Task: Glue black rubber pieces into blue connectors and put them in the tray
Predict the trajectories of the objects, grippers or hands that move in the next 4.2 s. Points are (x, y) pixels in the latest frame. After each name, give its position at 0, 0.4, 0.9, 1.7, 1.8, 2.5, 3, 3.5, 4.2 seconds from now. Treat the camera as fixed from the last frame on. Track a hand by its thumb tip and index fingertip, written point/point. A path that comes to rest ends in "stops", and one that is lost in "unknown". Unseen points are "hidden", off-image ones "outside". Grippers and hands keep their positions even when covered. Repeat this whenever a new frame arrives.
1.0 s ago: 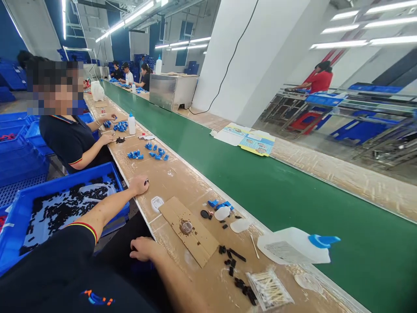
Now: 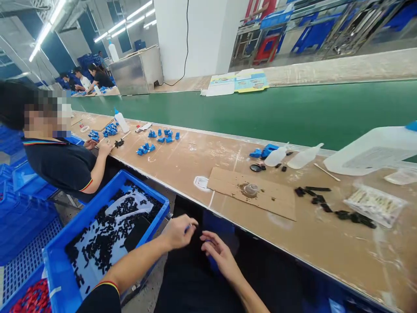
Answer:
blue connector: (188, 228) (208, 225) (223, 210) (223, 238) (218, 245) (212, 244) (200, 227) (197, 219) (245, 223)
black rubber piece: hidden (218, 224) (239, 217) (237, 241) (240, 236) (255, 209) (265, 192) (262, 188) (269, 214)
left hand: (194, 226)/(197, 224) (217, 229)/(222, 230) (236, 219)/(240, 215) (240, 251)/(245, 240) (237, 255)/(242, 246) (234, 257)/(237, 253) (204, 226)/(204, 211) (203, 222)/(200, 213) (240, 203)/(240, 220)
right hand: (205, 244)/(202, 236) (219, 229)/(221, 227) (240, 223)/(240, 217) (241, 243)/(234, 243) (235, 246)/(232, 248) (234, 252)/(232, 256) (273, 196)/(265, 194) (270, 192)/(263, 191) (270, 218)/(273, 216)

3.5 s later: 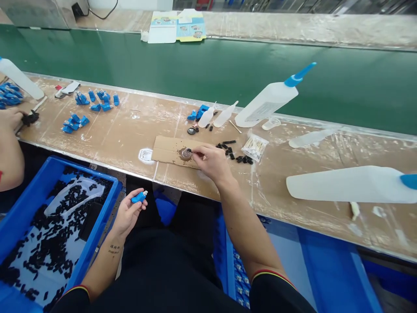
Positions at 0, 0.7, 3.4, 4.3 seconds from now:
blue connector: (139, 197) (174, 192) hidden (204, 215)
black rubber piece: (189, 151) (191, 179) hidden hidden
left hand: (143, 200)/(142, 190) (168, 176)/(172, 188) unknown
right hand: (194, 153)/(190, 154) (191, 184)/(194, 180) unknown

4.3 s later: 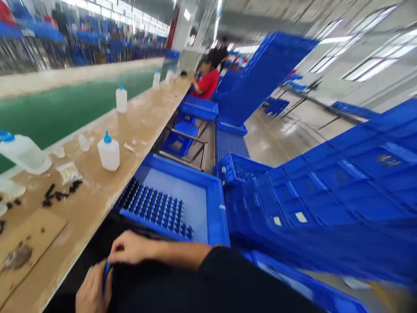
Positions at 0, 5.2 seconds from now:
left hand: (111, 269)/(111, 263) outside

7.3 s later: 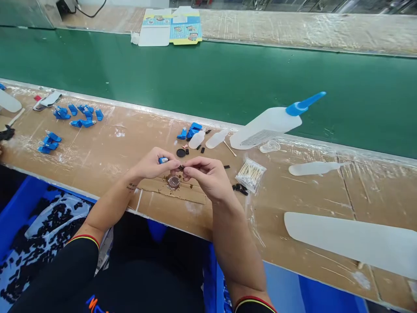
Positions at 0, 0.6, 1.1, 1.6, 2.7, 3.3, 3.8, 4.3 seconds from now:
blue connector: (164, 161) (168, 145) (165, 145) (177, 160) hidden hidden (180, 271) outside
black rubber piece: (182, 168) (178, 181) (181, 176) (186, 153) hidden hidden hidden hidden
left hand: (182, 165)/(174, 174) (170, 147)/(170, 140) (164, 134)/(171, 140) (179, 150)/(176, 159) unknown
right hand: (182, 169)/(182, 167) (183, 185)/(179, 186) (185, 177)/(183, 178) (186, 159)/(189, 156) unknown

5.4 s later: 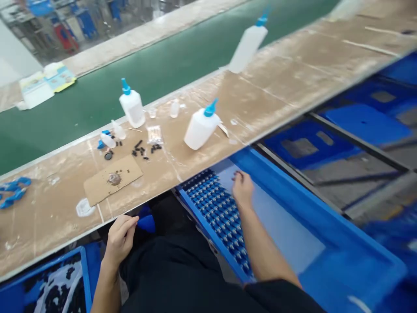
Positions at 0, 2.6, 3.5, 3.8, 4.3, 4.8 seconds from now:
blue connector: hidden hidden (85, 171) (81, 164) (81, 167) (86, 168)
black rubber piece: hidden hidden (92, 163) (106, 174) (108, 181) (100, 168)
left hand: (131, 225)/(138, 219) (86, 169)/(93, 159) (74, 172)/(74, 159) (71, 163)/(73, 159) (65, 162)/(72, 163) (64, 163)/(82, 165)

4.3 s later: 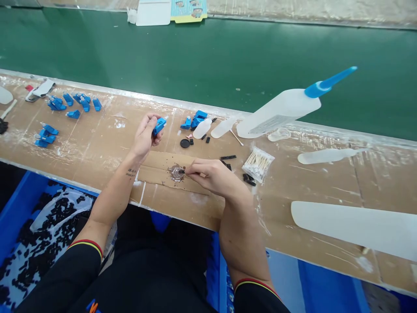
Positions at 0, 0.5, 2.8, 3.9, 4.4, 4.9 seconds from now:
blue connector: (158, 127) (169, 136) (187, 267) hidden hidden hidden
black rubber piece: (182, 170) (199, 158) hidden hidden hidden hidden
left hand: (156, 114)/(159, 120) (165, 120)/(173, 133) (195, 286)/(181, 263) (178, 241)/(183, 236) (154, 251)/(160, 248) (97, 116)/(91, 110)
right hand: (189, 172)/(186, 178) (200, 162)/(199, 163) (193, 275)/(187, 271) (283, 262)/(279, 262) unknown

